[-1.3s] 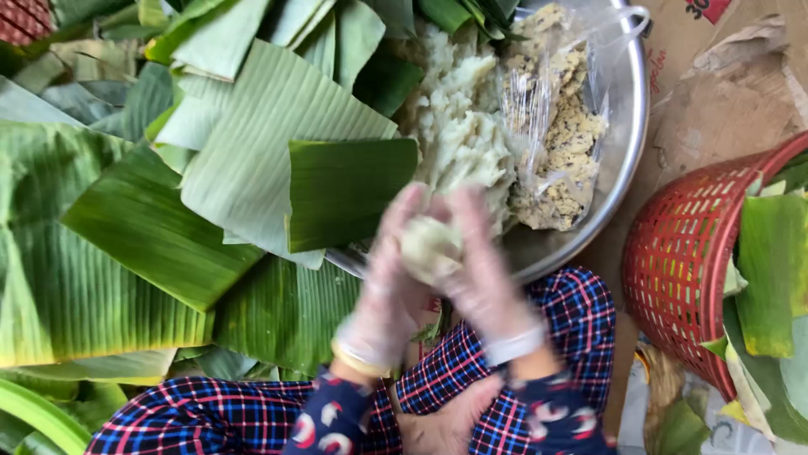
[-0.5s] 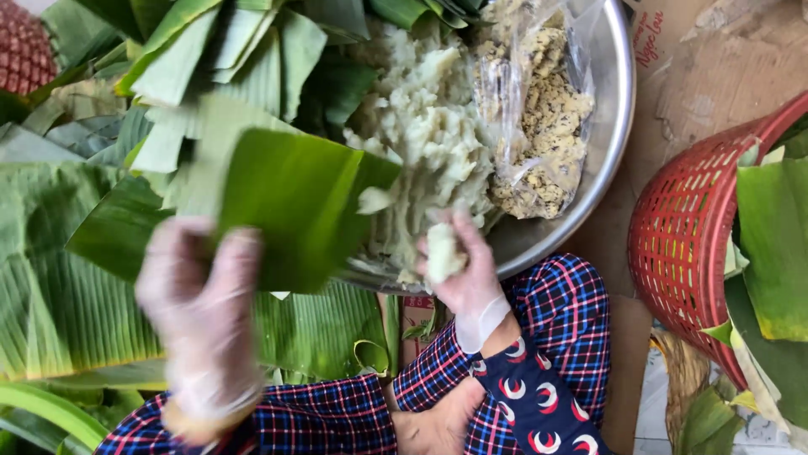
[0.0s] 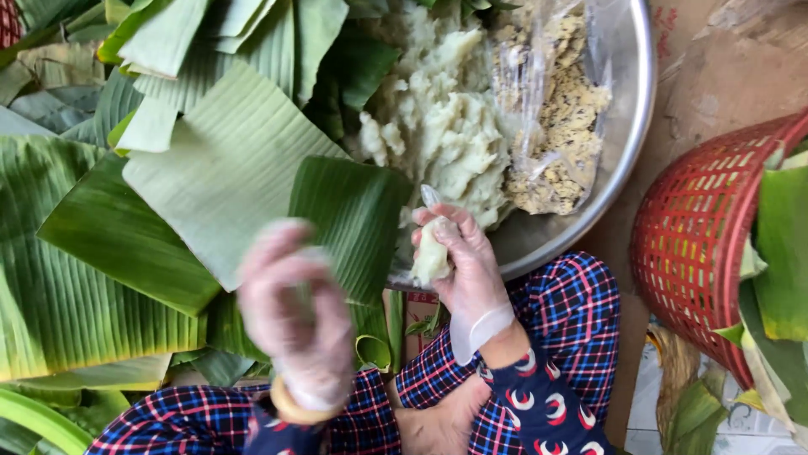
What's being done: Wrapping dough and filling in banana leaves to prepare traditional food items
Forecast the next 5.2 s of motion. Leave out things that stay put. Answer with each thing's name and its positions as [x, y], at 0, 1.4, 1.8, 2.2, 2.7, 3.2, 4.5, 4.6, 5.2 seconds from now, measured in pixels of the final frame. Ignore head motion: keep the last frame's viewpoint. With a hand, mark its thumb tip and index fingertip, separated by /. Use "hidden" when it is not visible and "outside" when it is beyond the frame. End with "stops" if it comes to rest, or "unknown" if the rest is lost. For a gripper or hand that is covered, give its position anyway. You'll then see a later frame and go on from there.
dark green banana leaf piece: [347, 225] [334, 250] [362, 242] [364, 226] [362, 216] [354, 217] [369, 240] [370, 241] [376, 240]
white dough ball: [432, 253] [467, 250] [407, 251] [357, 252] [354, 253] hidden [362, 263] [365, 264] [371, 266]
large pale grey-green banana leaf piece: [230, 171] [230, 199] [245, 324] stops
left hand: [319, 262]/[319, 257] [360, 265]/[335, 230] [323, 229]/[356, 211] [328, 223]/[356, 216] [319, 230]/[333, 217] [332, 223]/[345, 210] [333, 229]/[362, 261] [334, 228]/[366, 264] [349, 224]/[359, 240]
right hand: [437, 225]/[436, 211] [477, 226]/[471, 201] [387, 252]/[366, 219] [389, 282]/[361, 240] [379, 298]/[333, 266] [380, 295]/[345, 239] [402, 259]/[392, 238] stops

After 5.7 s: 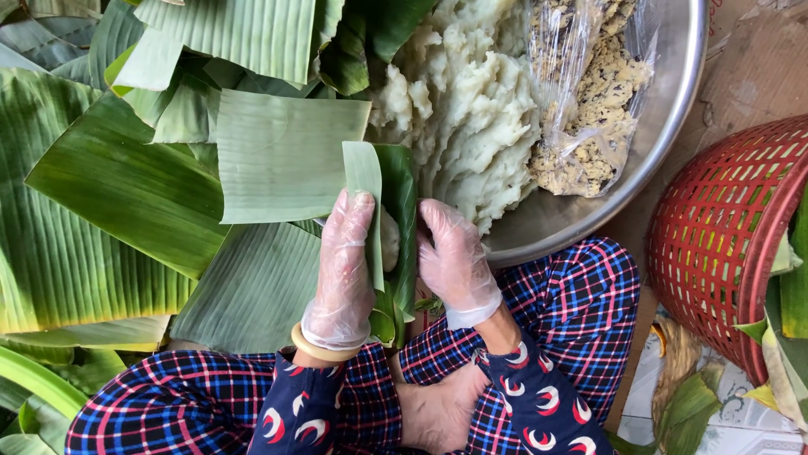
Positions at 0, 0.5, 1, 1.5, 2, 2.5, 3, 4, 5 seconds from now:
dark green banana leaf piece: [394, 210] [395, 211] [390, 209] [371, 204] [369, 201] [383, 201] [386, 198] [392, 198] [397, 202]
white dough ball: [388, 239] [389, 240] [388, 237] [361, 229] [360, 228] [362, 228] [367, 224] [376, 227] [382, 229]
left hand: [365, 189]/[375, 205] [366, 190]/[373, 202] [367, 198]/[384, 182] [328, 185]/[372, 222] [336, 188]/[368, 220] [332, 187]/[368, 222] [327, 185]/[371, 217] [330, 192]/[381, 220] [348, 191]/[383, 226]
right hand: [419, 230]/[410, 219] [418, 227]/[410, 217] [421, 231]/[404, 218] [427, 231]/[403, 230] [409, 230]/[396, 233] [429, 235]/[422, 242] [455, 246]/[440, 248] [463, 222]/[450, 217] [460, 217]/[453, 233]

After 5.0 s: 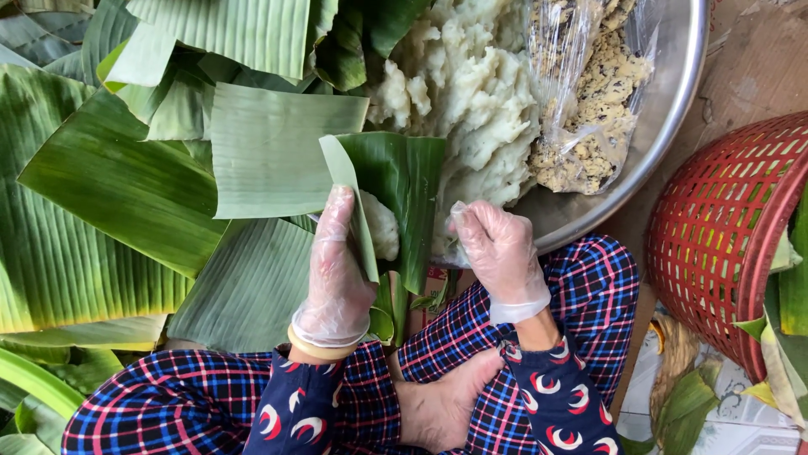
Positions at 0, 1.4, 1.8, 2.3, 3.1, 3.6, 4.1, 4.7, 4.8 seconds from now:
white dough ball: [380, 227] [392, 231] [394, 231] [395, 232] stops
left hand: [345, 189]/[380, 225] [364, 191]/[386, 216] [369, 193]/[383, 211] [366, 192]/[382, 201] [377, 194]/[374, 183] [375, 193]/[378, 195] [379, 193]/[379, 190] [374, 192]/[376, 180] [373, 194]/[376, 182]
right hand: [458, 215]/[452, 231] [451, 224]/[450, 227] [446, 226]/[450, 231] [446, 226]/[453, 234] [439, 228]/[450, 233] [444, 230]/[453, 233] stops

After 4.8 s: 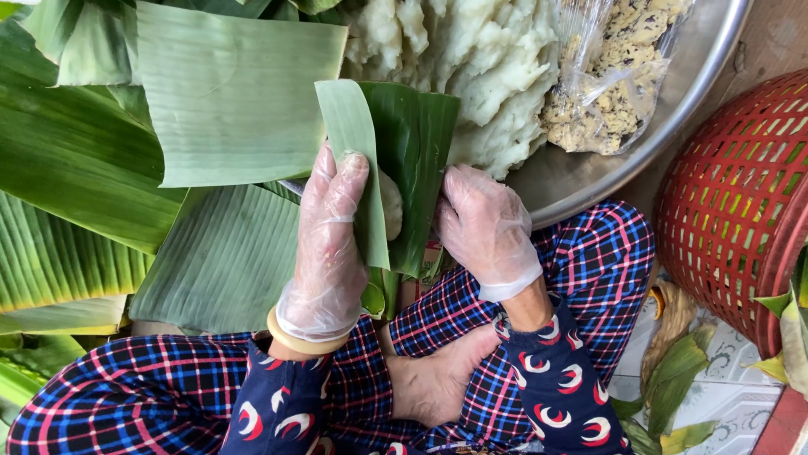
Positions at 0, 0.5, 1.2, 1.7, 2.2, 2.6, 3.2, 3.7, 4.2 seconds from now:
dark green banana leaf piece: [400, 168] [400, 168] [380, 162] [390, 143] [383, 173] [375, 164] [379, 202] [395, 204] [416, 204]
white dough ball: [390, 205] [390, 205] [363, 195] [374, 197] [370, 196] [350, 190] [373, 203] [383, 208] [391, 203]
left hand: [356, 156]/[358, 140] [360, 157]/[362, 138] [288, 145]/[372, 178] [313, 161]/[351, 129] [329, 161]/[358, 162] [293, 152]/[337, 162] [382, 226]/[336, 162] [336, 165]/[355, 160] [368, 215]/[340, 162]
right hand: [445, 196]/[449, 204] [449, 192]/[447, 191] [438, 199]/[434, 188] [392, 244]/[392, 161] [389, 246]/[362, 122] [456, 231]/[446, 212] [376, 166]/[389, 181] [387, 186]/[377, 180] [413, 163]/[398, 142]

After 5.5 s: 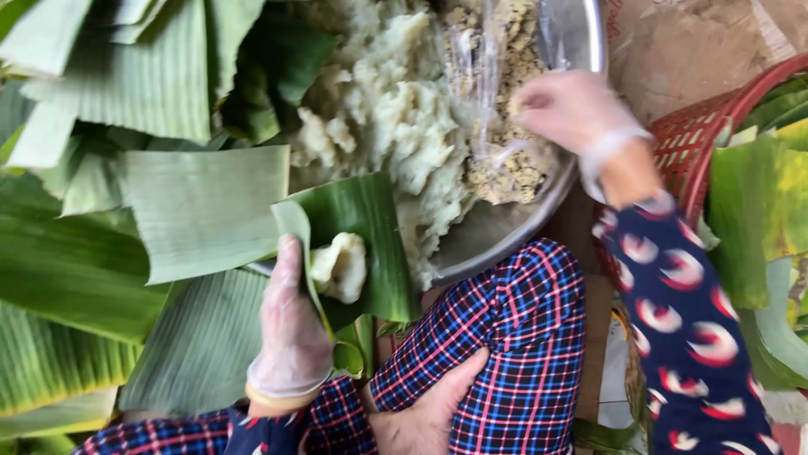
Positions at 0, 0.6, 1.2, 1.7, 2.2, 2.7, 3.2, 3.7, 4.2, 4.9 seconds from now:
dark green banana leaf piece: [353, 246] [337, 232] [329, 242] [330, 234] [330, 235] [331, 230] [303, 234] [317, 233] stops
white dough ball: [338, 267] [329, 259] [336, 268] [319, 274] [322, 272] [320, 261] [282, 267] [307, 263] [308, 273] hidden
pinch of yellow speckled filling: [518, 106] [332, 256] [348, 256] hidden hidden hidden [291, 262] [313, 259] hidden hidden
left hand: [289, 240]/[328, 233] [278, 236]/[306, 228] [289, 237]/[319, 235] [274, 237]/[319, 261] [276, 242]/[307, 275] [286, 252]/[297, 217] [226, 220]/[268, 237] [255, 225]/[301, 236] [271, 233]/[307, 233] [292, 236]/[305, 220]
right hand: [524, 118]/[512, 113] [340, 263]/[322, 256] [344, 263]/[320, 241] [362, 307]/[324, 286] [334, 345]/[333, 275] [347, 313]/[308, 269] [423, 283]/[415, 272] [377, 304]/[368, 297] [333, 287]/[304, 268] [347, 330]/[316, 286]

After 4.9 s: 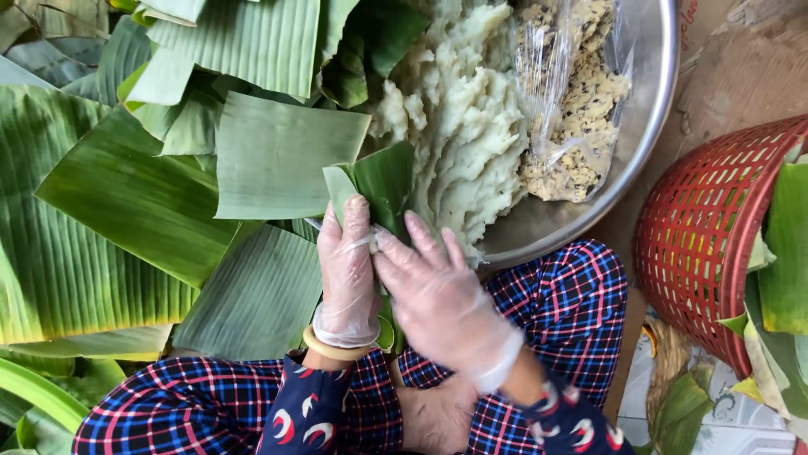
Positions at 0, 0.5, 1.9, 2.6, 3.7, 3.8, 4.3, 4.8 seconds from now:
dark green banana leaf piece: [376, 202] [382, 214] [376, 220] [363, 215] [369, 216] [365, 209] [354, 212] [355, 212]
left hand: [357, 200]/[369, 189] [368, 182]/[353, 168] [379, 211]/[393, 186] [356, 191]/[382, 190] [378, 203]/[410, 202] [371, 206]/[408, 205] [354, 207]/[388, 222] [362, 204]/[396, 220]
right hand: [395, 298]/[371, 252] [390, 259]/[394, 204] [383, 244]/[365, 216] [365, 260]/[372, 223] [397, 233]/[380, 213] [391, 242]/[373, 217] [375, 249]/[375, 232] [376, 251]/[377, 236]

